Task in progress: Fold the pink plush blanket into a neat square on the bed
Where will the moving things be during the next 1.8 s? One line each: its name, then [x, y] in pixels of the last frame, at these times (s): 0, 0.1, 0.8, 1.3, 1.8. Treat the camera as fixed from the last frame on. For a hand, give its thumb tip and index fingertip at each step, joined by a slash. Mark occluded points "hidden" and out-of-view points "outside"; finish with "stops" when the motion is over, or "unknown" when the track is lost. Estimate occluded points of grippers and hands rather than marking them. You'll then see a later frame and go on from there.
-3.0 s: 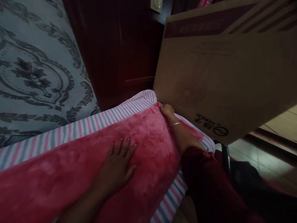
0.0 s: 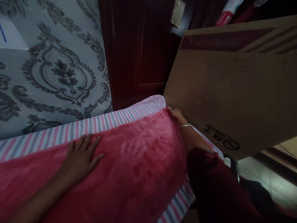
right hand: [168, 108]/[171, 113] [166, 108]/[169, 112] [167, 111]/[168, 114] [177, 119]/[176, 121] [181, 121]/[184, 125]

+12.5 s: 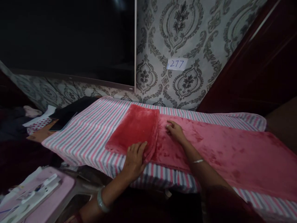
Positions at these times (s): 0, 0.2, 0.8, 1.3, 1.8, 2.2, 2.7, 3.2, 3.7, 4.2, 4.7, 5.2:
pink plush blanket: [193, 146] [191, 143] [194, 145] [196, 145] [195, 146] [194, 145] [192, 146] [194, 149] [196, 147] [196, 148] [189, 144] [176, 143]
left hand: [144, 156]/[146, 143] [142, 159]/[147, 150] [154, 162]/[161, 153] [159, 162]/[165, 154] [161, 163]/[166, 154] [161, 154]/[166, 145] [147, 117]/[142, 111] [147, 117]/[142, 111] [140, 133]/[140, 124] [136, 133]/[135, 124] [122, 140]/[116, 134] [123, 144]/[118, 136]
right hand: [166, 124]/[166, 121] [155, 119]/[158, 114] [161, 121]/[163, 114] [164, 122]/[164, 115] [163, 124]/[165, 116] [157, 116]/[161, 109] [152, 119]/[156, 114] [152, 120]/[157, 114] [149, 132]/[151, 123] unknown

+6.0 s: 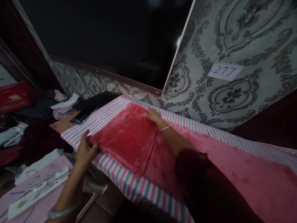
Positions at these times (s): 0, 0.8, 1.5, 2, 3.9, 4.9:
pink plush blanket: [186, 158] [181, 163] [154, 144] [172, 147] [173, 153] [155, 142]
right hand: [145, 112]/[147, 107] [152, 121]/[153, 116] outside outside unknown

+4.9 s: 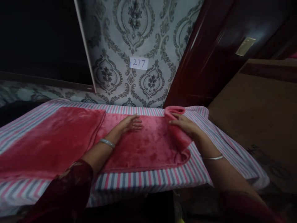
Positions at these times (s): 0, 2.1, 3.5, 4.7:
right hand: [168, 124]/[164, 118] [116, 165]/[108, 156] [144, 126]/[141, 120] [147, 124]/[147, 117]

